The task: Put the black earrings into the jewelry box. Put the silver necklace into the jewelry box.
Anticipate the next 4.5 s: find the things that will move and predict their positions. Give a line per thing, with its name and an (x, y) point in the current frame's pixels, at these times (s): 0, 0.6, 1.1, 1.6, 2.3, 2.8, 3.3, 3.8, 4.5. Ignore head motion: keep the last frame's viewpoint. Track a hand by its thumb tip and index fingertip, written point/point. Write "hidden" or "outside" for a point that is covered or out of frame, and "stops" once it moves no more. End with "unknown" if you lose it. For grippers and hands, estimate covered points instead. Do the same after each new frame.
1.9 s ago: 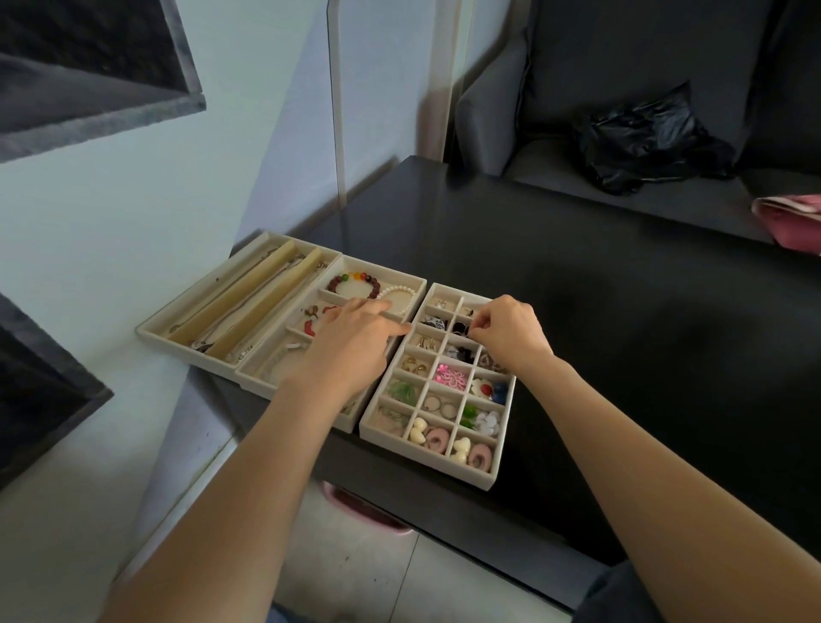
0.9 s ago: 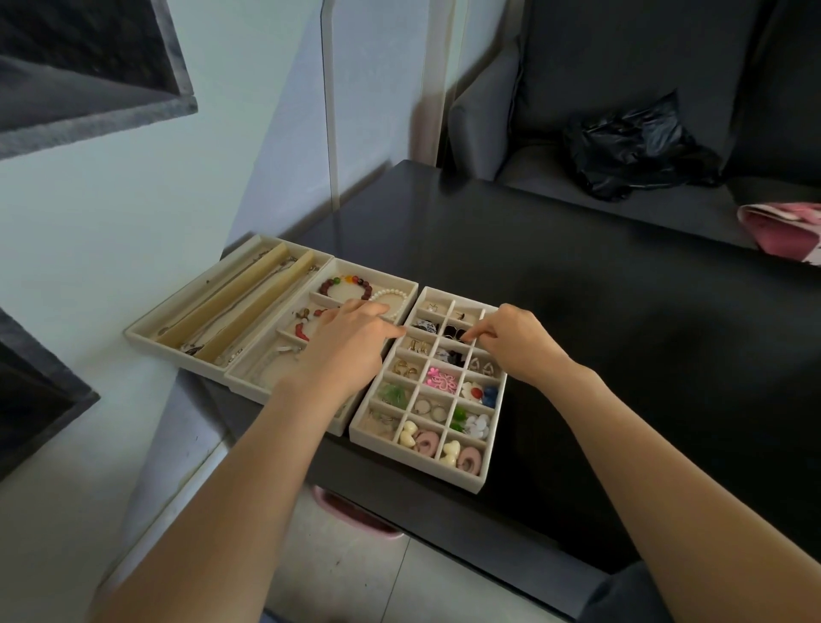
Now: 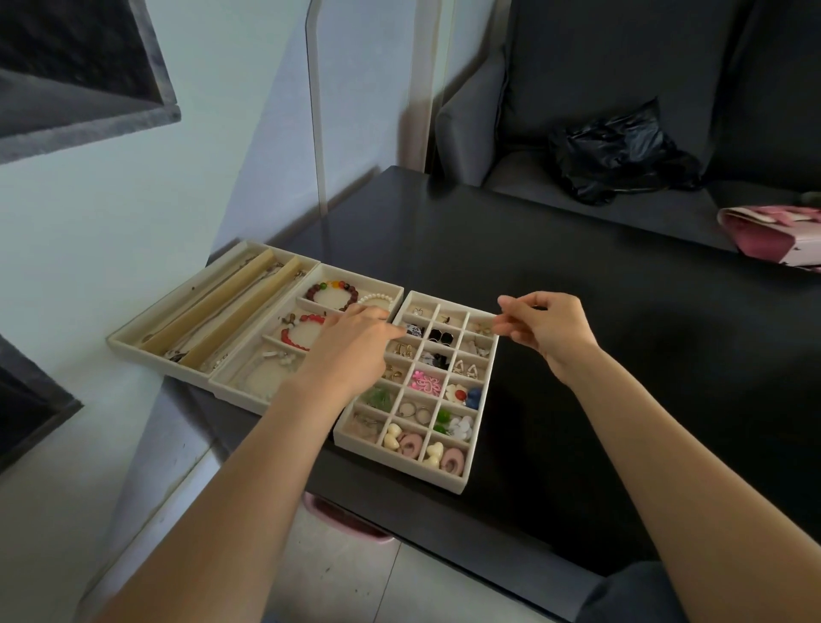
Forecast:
left hand: (372, 342)/(413, 309) (373, 344)/(405, 303) (378, 333)/(403, 304) (384, 329)/(399, 305) (376, 330)/(396, 307) (392, 329)/(410, 302) (677, 408)/(697, 387) outside outside
right hand: (501, 299)/(500, 305) (471, 313)/(465, 309) (437, 301)/(433, 300) (428, 310)/(425, 311) (430, 304)/(423, 311) (453, 311)/(440, 310) (783, 465)/(781, 423) outside outside

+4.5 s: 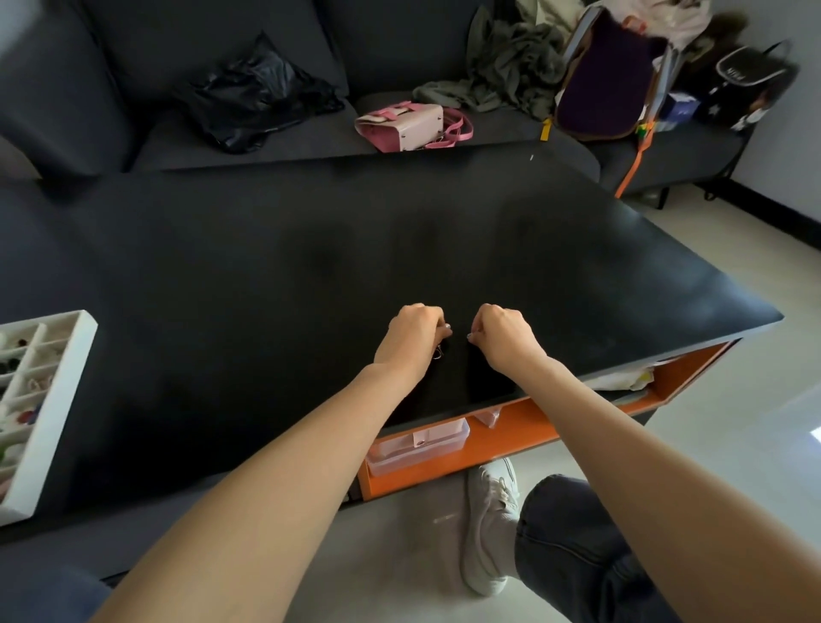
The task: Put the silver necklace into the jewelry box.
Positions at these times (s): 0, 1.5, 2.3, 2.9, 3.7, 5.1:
silver chain necklace: hidden (66, 358) outside outside outside outside
small gold earring: (446, 328) outside outside outside outside outside
left hand: (446, 328)/(442, 319) outside outside outside outside outside
right hand: (471, 333)/(475, 330) outside/(24, 321) outside outside outside outside

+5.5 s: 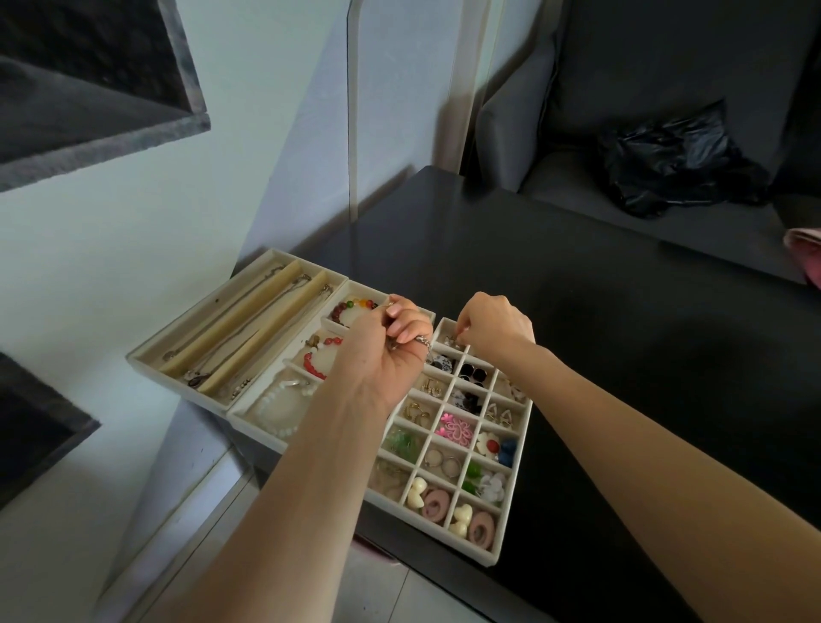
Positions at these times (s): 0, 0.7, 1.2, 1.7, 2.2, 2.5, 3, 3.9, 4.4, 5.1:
silver chain necklace: (419, 340) (420, 339) (423, 338) (423, 338) (418, 335) (416, 335) (404, 329) (408, 337) (409, 347) (411, 347)
left hand: (401, 303)/(397, 300) (407, 305)/(397, 296) (407, 303)/(397, 296) (406, 301)/(398, 295) (399, 296)/(392, 292) (398, 296)/(391, 291) (389, 293)/(378, 285) (391, 294)/(381, 287) (389, 296)/(391, 292) (390, 294)/(393, 291)
right hand: (466, 332)/(459, 330) (470, 324)/(461, 326) (464, 326)/(458, 328) (461, 333)/(461, 323) (467, 323)/(466, 325) (468, 320)/(468, 324) (455, 322)/(456, 327) (453, 324)/(447, 325) (458, 311)/(454, 313) (450, 322)/(444, 324)

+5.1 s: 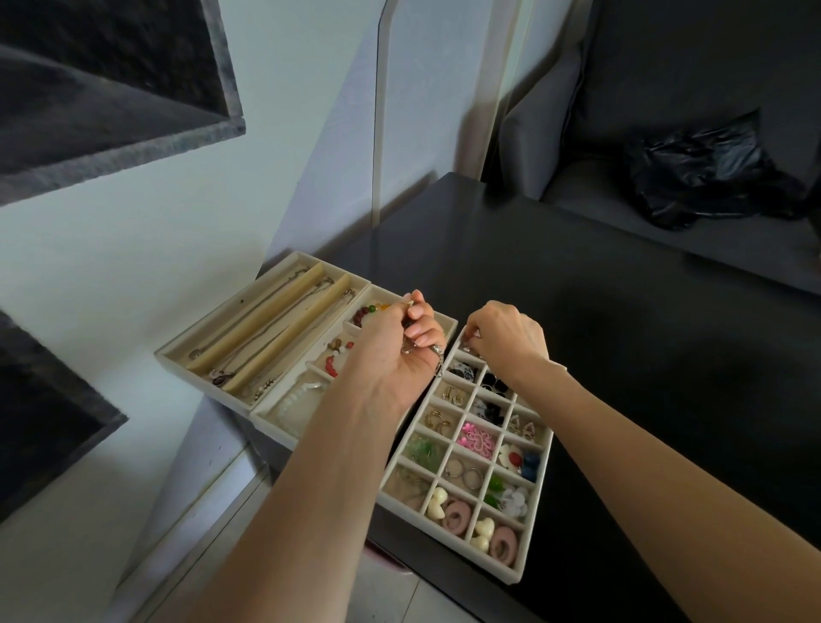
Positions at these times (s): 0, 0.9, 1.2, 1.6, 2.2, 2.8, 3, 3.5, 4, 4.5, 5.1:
silver chain necklace: (436, 355) (438, 370) (440, 374) (440, 364) (446, 353) (444, 351) (443, 352) (442, 340) (347, 318) (196, 317) (229, 276)
small gold earring: (410, 303) (431, 313) (433, 315) (470, 299) (469, 343) (470, 341) (469, 347) hidden hidden hidden hidden
left hand: (416, 300)/(421, 297) (425, 291)/(438, 312) (431, 288)/(448, 321) (418, 284)/(433, 310) (418, 275)/(438, 300) (415, 271)/(435, 297) (413, 270)/(435, 297) (431, 295)/(444, 277) (320, 271)/(342, 254) (148, 323)/(158, 327) (187, 283)/(159, 311)
right hand: (473, 330)/(466, 331) (439, 310)/(432, 313) (432, 314)/(432, 320) (472, 288)/(472, 294) (470, 339)/(467, 336) (476, 330)/(476, 329) (483, 336)/(473, 336) (466, 326)/(451, 331) (367, 328)/(362, 325) (249, 294)/(231, 308) (297, 254)/(289, 258)

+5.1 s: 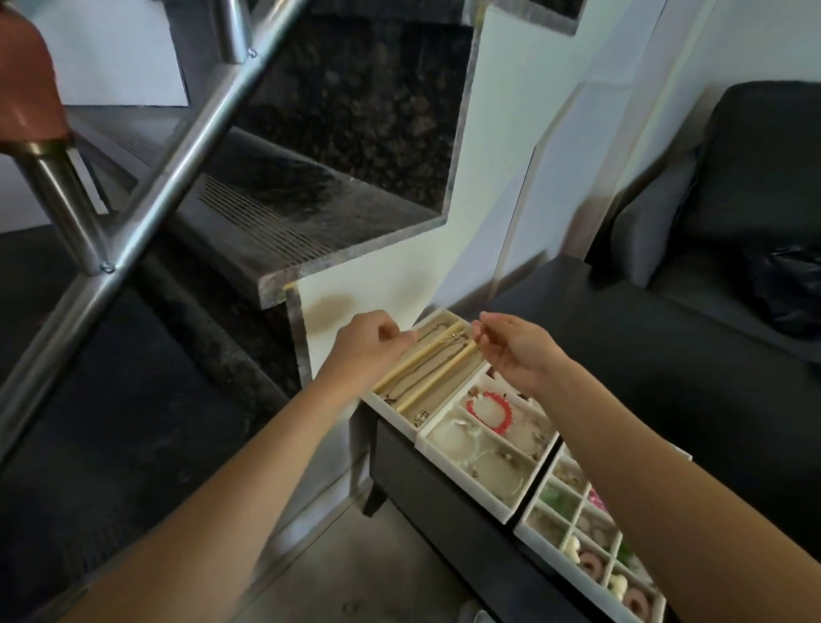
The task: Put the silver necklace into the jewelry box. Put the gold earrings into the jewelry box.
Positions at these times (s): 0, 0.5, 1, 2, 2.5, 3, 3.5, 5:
silver chain necklace: (439, 329) (423, 333) (420, 336) (414, 343) (406, 347) (414, 341) hidden hidden
left hand: (415, 330)/(399, 346) (373, 353)/(393, 343) (374, 358)/(390, 346) (377, 364)/(388, 362) (360, 373)/(372, 375) (360, 388)/(381, 364) (437, 355)/(442, 346) outside
right hand: (480, 318)/(475, 321) (452, 322)/(452, 319) (444, 320)/(442, 322) (426, 328)/(442, 340) (430, 327)/(436, 337) (418, 367)/(397, 357) (511, 393)/(498, 373) outside

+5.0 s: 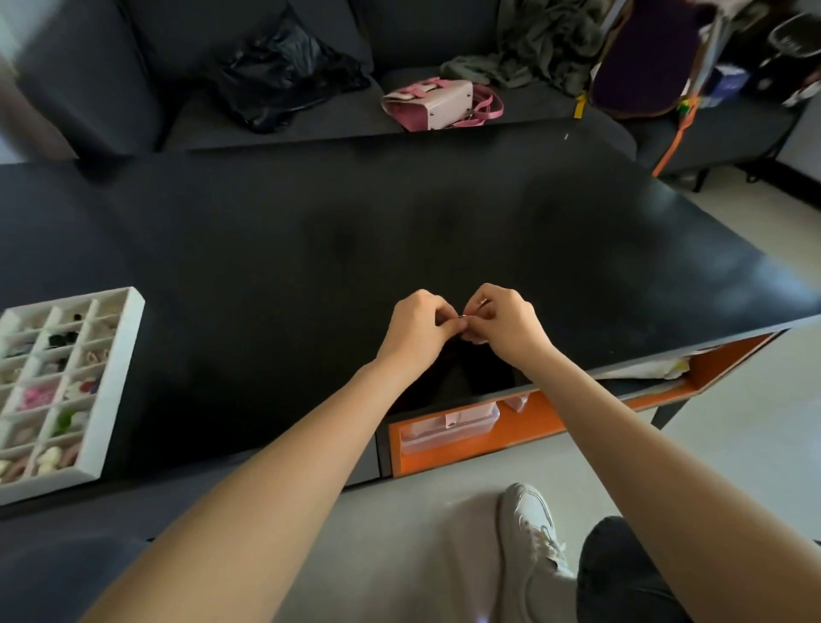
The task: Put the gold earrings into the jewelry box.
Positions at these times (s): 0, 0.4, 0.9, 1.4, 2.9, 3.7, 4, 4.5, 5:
small black earring: (463, 317) (291, 303) outside outside (73, 313) (73, 314) (78, 317) hidden hidden
left hand: (463, 314)/(459, 312) (291, 294)/(295, 294) outside outside outside outside outside outside outside
right hand: (462, 317)/(466, 312) (300, 300)/(290, 293) outside outside (75, 309)/(76, 305) (70, 305)/(65, 295) (69, 289)/(72, 291) (74, 302)/(70, 296) (60, 296)/(68, 298)

